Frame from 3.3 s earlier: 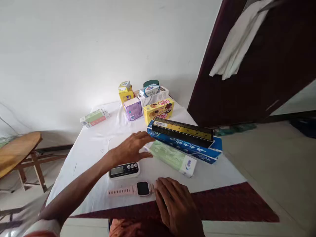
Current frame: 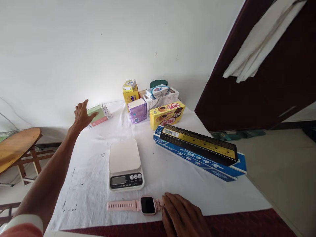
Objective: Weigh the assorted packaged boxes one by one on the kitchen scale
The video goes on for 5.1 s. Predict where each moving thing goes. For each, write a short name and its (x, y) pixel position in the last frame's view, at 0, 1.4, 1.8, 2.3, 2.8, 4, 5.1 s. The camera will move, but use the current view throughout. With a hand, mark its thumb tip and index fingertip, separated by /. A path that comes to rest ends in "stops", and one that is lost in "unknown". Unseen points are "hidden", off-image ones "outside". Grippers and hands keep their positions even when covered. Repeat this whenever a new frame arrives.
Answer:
long black and yellow box: (198, 145) (118, 157) (117, 158) (111, 150) (97, 126) (98, 125) (97, 131)
left hand: (99, 112)/(90, 101) (110, 164)/(109, 153) (111, 167)/(108, 148) (104, 156)/(103, 145) (95, 131)/(93, 125) (96, 128)/(94, 124) (189, 155)/(194, 134)

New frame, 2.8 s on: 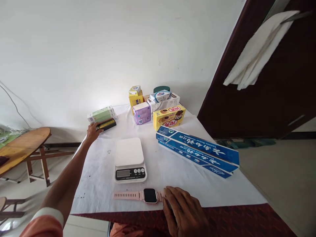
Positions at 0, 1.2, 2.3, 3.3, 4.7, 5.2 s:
blue toothpaste box: (197, 144) (197, 144) (197, 144) (131, 147) (101, 122) (102, 121)
left hand: (102, 130)/(100, 124) (103, 128)/(102, 124) (189, 151)/(193, 132) (122, 154)/(121, 144) (98, 125)/(96, 120) (97, 125)/(96, 120)

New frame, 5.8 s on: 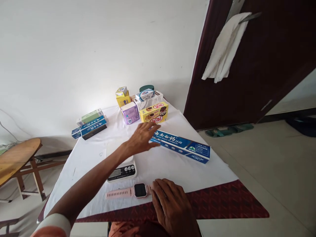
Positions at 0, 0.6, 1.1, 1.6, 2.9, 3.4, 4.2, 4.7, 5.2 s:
blue toothpaste box: (179, 145) (172, 145) (117, 148) (116, 149) (88, 120) (87, 121) (84, 128) stops
left hand: (158, 144)/(160, 127) (159, 149)/(160, 137) (110, 156)/(108, 146) (108, 157)/(106, 141) (86, 125)/(82, 120) (81, 127)/(77, 123) (104, 153)/(103, 146) (111, 150)/(109, 143) (100, 147)/(107, 146)
right hand: (156, 192)/(151, 184) (158, 194)/(151, 184) (156, 192)/(151, 183) (156, 192)/(151, 184) (156, 192)/(150, 184) (155, 192)/(150, 185) (155, 189)/(152, 179) (160, 177)/(158, 173) (156, 121)/(164, 112)

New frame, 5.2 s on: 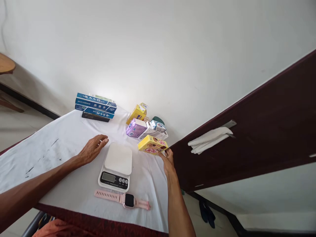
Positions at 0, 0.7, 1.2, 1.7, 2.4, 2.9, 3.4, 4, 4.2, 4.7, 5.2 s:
yellow snack box: (153, 145) (151, 147) (130, 154) (126, 134) (86, 116) stops
purple and white pack: (136, 128) (136, 128) (136, 128) (136, 128) (136, 128) (135, 129) (135, 130) (132, 150) (128, 152) (130, 152) (117, 124)
left hand: (108, 139)/(109, 140) (107, 142)/(105, 150) (101, 131)/(102, 141) (51, 98)/(56, 102) (79, 121)/(72, 114) (81, 123)/(77, 120) (82, 125)/(79, 121) (83, 128)/(80, 122) stops
right hand: (157, 150)/(164, 147) (156, 159)/(158, 151) (136, 168)/(141, 155) (132, 142)/(135, 135) (93, 120)/(97, 118) (135, 132)/(138, 122) (136, 133)/(137, 122) (130, 151)/(134, 139) (126, 154)/(133, 138) (129, 161)/(134, 147) (114, 129)/(119, 123)

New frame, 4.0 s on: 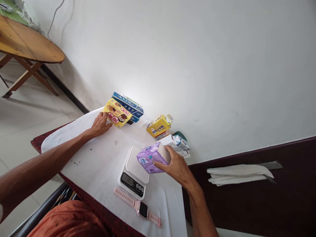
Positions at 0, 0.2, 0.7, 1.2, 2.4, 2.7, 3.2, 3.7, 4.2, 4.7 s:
purple and white pack: (153, 159) (150, 160) (151, 160) (142, 128) (135, 125) stops
small white and blue soap box: (182, 143) (182, 143) (182, 143) (182, 143) (180, 141) (178, 141) (175, 151) (138, 166) (139, 167) (147, 121)
left hand: (111, 123)/(110, 117) (111, 124)/(110, 117) (111, 125)/(110, 118) (111, 124)/(111, 118) (115, 134)/(120, 124) (115, 135)/(120, 123) (115, 135)/(119, 124) (115, 135)/(119, 125) (115, 135)/(118, 127) (115, 135)/(117, 130)
right hand: (154, 160)/(160, 149) (152, 163)/(159, 148) (152, 171)/(157, 157) (140, 133)/(145, 128) (182, 149)/(184, 135) (179, 146)/(179, 135) (170, 157)/(174, 146) (137, 176)/(138, 157) (139, 177)/(141, 159) (143, 124)/(149, 122)

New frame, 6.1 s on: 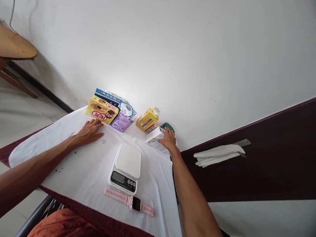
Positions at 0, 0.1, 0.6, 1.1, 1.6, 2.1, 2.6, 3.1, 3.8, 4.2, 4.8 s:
white Super Meal box: (157, 140) (157, 140) (156, 140) (136, 161) (136, 159) (139, 151) (99, 120) (97, 119) (97, 116) stops
left hand: (103, 133)/(104, 129) (103, 133)/(103, 129) (101, 129)/(104, 125) (101, 132)/(102, 131) (103, 136)/(103, 132) (105, 166)/(109, 148) (86, 188)/(90, 157) (55, 177)/(50, 148) (109, 143)/(109, 141) stops
right hand: (159, 140)/(164, 127) (158, 140)/(162, 127) (159, 141)/(162, 134) (136, 157)/(140, 133) (144, 170)/(152, 143) (148, 160)/(155, 148) (104, 127)/(114, 118) (105, 126)/(116, 113) (153, 144)/(157, 143) (162, 132)/(177, 136) (162, 128)/(172, 133)

